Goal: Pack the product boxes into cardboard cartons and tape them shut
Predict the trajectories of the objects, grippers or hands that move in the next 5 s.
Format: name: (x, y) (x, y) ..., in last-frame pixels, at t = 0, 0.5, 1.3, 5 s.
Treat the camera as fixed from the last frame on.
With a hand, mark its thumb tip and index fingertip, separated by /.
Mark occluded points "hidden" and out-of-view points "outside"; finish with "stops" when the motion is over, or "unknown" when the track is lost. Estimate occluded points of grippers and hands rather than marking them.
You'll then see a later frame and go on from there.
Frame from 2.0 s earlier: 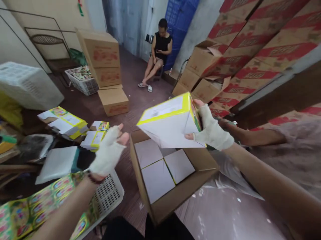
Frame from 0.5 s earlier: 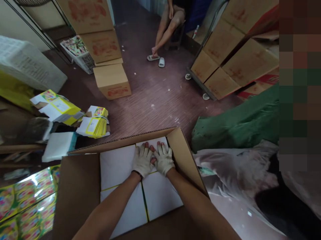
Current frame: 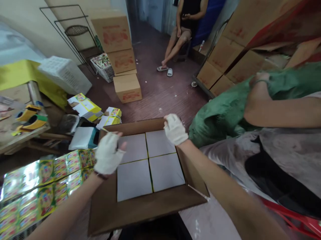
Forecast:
brown carton filled with product boxes: (148, 175) (143, 169) (153, 175) (150, 154)
yellow tape dispenser: (33, 123) (33, 123) (33, 123) (106, 163)
left hand: (126, 144)/(122, 136) (126, 165)/(118, 154) (160, 161)/(147, 152) (163, 162)/(172, 168)
right hand: (166, 123)/(164, 117) (160, 152)/(161, 146) unknown

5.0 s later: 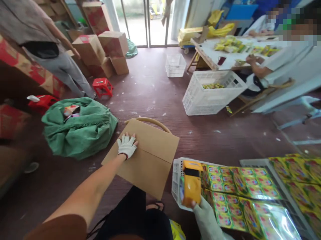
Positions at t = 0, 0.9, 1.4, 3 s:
brown carton filled with product boxes: (143, 157) (141, 151) hidden (149, 156)
yellow tape dispenser: (192, 183) (130, 148) (128, 147) (130, 143)
left hand: (136, 143)/(134, 135) (121, 130)/(123, 142) unknown
right hand: (190, 198)/(188, 199) (142, 157)/(140, 157) (138, 155)/(140, 156) (138, 151)/(143, 156)

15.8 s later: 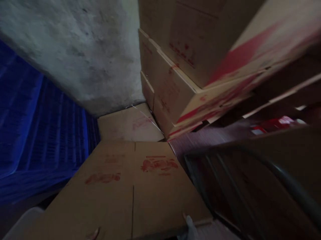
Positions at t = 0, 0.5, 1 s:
bundle of flattened cartons: (128, 192) (156, 235) (236, 225)

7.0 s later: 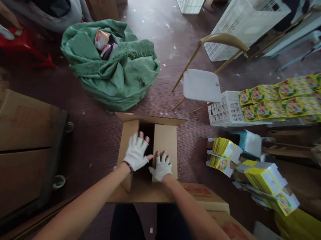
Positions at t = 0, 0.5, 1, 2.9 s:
empty brown carton: (148, 159) (146, 160) (147, 165) (166, 137)
left hand: (149, 155)/(146, 138) (153, 159)/(157, 148) (138, 207)/(139, 189) unknown
right hand: (153, 171)/(159, 154) (149, 117)/(151, 115) (148, 155)/(146, 144) (190, 140)/(201, 135)

